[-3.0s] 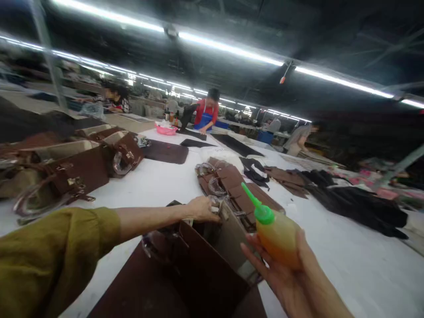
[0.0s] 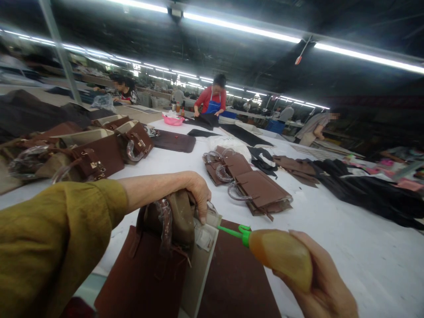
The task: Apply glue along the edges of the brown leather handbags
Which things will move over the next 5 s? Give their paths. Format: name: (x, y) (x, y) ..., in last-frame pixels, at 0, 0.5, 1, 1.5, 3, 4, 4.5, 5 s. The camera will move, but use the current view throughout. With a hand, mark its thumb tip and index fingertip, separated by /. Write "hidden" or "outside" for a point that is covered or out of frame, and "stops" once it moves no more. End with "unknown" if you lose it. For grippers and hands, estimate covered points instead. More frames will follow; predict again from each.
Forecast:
amber glue bottle with green nozzle: (278, 254) (281, 246) (286, 248) (275, 242) (262, 249) (244, 282) (238, 292) (250, 289)
brown leather handbag with olive lining: (162, 263) (162, 262) (167, 256) (168, 254) (165, 255) (168, 252) (168, 253) hidden
right hand: (279, 259)/(289, 236) (279, 251)/(293, 232) (287, 251)/(298, 231) (277, 244)/(284, 227) (261, 252)/(269, 235) (241, 287)/(249, 262) (237, 299)/(243, 270) (254, 287)/(248, 269)

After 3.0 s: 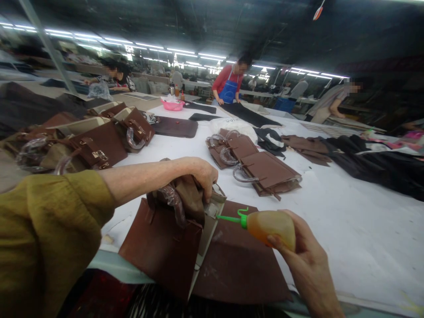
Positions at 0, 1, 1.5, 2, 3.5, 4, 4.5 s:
amber glue bottle with green nozzle: (270, 229) (251, 258) (245, 267) (257, 265) (240, 221) (238, 229) (237, 235)
brown leather handbag with olive lining: (172, 236) (175, 233) (175, 233) hidden (165, 231) (164, 231) (162, 233)
right hand: (270, 231)/(278, 214) (248, 263)/(256, 240) (244, 273)/(250, 247) (261, 263)/(255, 246) (239, 220)/(247, 208) (237, 228)/(245, 215) (236, 235)/(245, 220)

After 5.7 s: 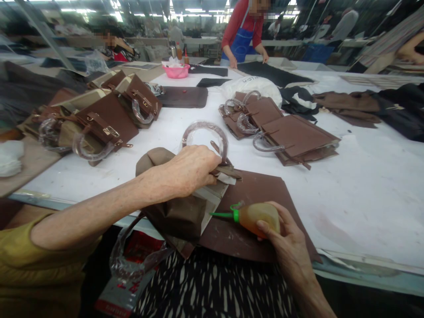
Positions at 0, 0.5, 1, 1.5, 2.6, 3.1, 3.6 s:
amber glue bottle with green nozzle: (258, 219) (253, 236) (248, 248) (257, 249) (257, 256) (315, 229) outside
brown leather handbag with olive lining: (182, 203) (183, 204) (183, 203) (182, 201) (187, 197) (191, 189) (192, 181)
left hand: (213, 175)/(208, 173) (212, 177)/(209, 173) (212, 177)/(209, 171) (213, 174)/(210, 169) (216, 165)/(213, 160) (217, 155)/(217, 151) (217, 151)/(222, 146)
right hand: (258, 218)/(265, 205) (253, 235)/(260, 217) (249, 248)/(254, 227) (257, 246)/(260, 229) (253, 263)/(267, 239) (311, 239)/(334, 219) outside

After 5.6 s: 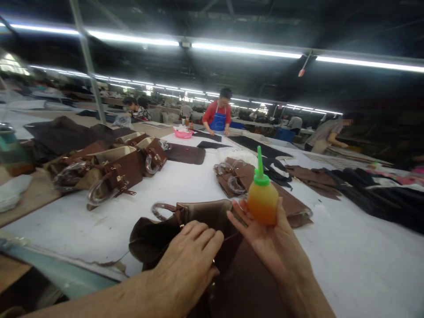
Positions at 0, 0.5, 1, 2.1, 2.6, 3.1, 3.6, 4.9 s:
amber glue bottle with green nozzle: (263, 201) (264, 214) (258, 216) (266, 221) (299, 237) (322, 265) (305, 259) (295, 267)
brown leather handbag with olive lining: (195, 252) (198, 259) (196, 258) (204, 253) (217, 249) (179, 270) (176, 285) (169, 287)
left hand: (212, 266)/(219, 246) (192, 243)/(195, 255) (204, 229)/(201, 200) (211, 213)/(220, 206) (220, 198)/(224, 199) (216, 220)/(216, 219) (212, 238)/(212, 238) (208, 240)/(210, 239)
right hand: (277, 195)/(255, 195) (276, 204)/(251, 206) (276, 205)/(247, 211) (280, 207)/(256, 210) (308, 224)/(282, 227) (329, 270)/(324, 246) (305, 262)/(314, 238) (298, 272)/(301, 248)

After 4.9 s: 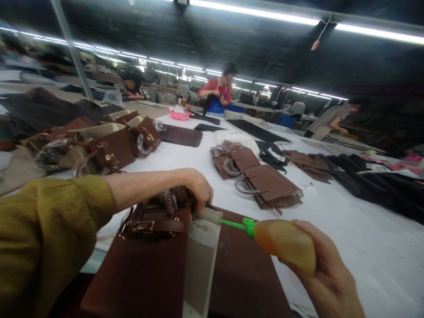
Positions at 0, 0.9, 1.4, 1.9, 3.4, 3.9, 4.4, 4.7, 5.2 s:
amber glue bottle with green nozzle: (283, 242) (282, 234) (279, 231) (281, 232) (262, 237) (256, 247) (247, 256) (247, 260) (257, 266)
brown leather handbag with olive lining: (159, 258) (160, 256) (161, 251) (167, 235) (171, 234) stops
left hand: (199, 217)/(201, 217) (202, 216)/(202, 215) (201, 209)/(202, 211) (202, 201)/(204, 203) (206, 201)/(207, 200) (206, 202)/(207, 201) (207, 205)/(207, 204) (205, 209)/(204, 209) (205, 210)/(204, 209)
right hand: (286, 247)/(292, 225) (282, 241)/(292, 221) (279, 233)/(288, 215) (280, 234)/(288, 215) (262, 240)/(270, 221) (254, 252)/(261, 231) (247, 263)/(251, 239) (248, 269)/(250, 243) (262, 279)/(263, 251)

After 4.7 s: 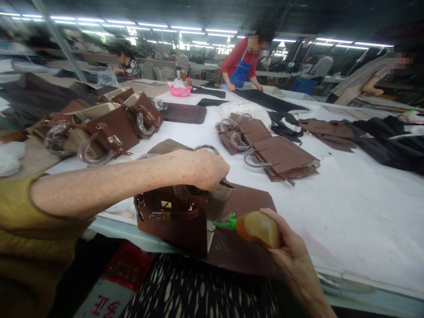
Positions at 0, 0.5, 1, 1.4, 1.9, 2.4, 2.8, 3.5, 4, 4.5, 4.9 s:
amber glue bottle with green nozzle: (256, 228) (267, 234) (257, 237) (257, 239) (258, 234) (258, 240) (259, 250) (259, 255) (258, 258) (257, 263) (257, 259)
brown leather handbag with olive lining: (178, 208) (178, 208) (177, 212) (168, 228) (168, 231) (163, 239) (162, 242) (157, 257) (155, 271) (154, 274) (154, 275)
left hand: (211, 183)/(210, 183) (210, 184)/(211, 183) (205, 198)/(206, 198) (201, 221)/(209, 216) (199, 216)/(202, 214) (197, 226)/(199, 220) (195, 227)/(200, 222) (190, 235)/(197, 228) (185, 251)/(195, 235) (187, 253)/(197, 238) (186, 258)/(196, 240)
right hand: (258, 236)/(260, 213) (272, 245)/(274, 220) (257, 245)/(264, 223) (258, 242)/(264, 225) (257, 235)/(265, 221) (257, 240)/(264, 225) (259, 251)/(264, 233) (258, 254)/(264, 236) (257, 254)/(262, 238) (256, 258)/(261, 242) (257, 254)/(262, 240)

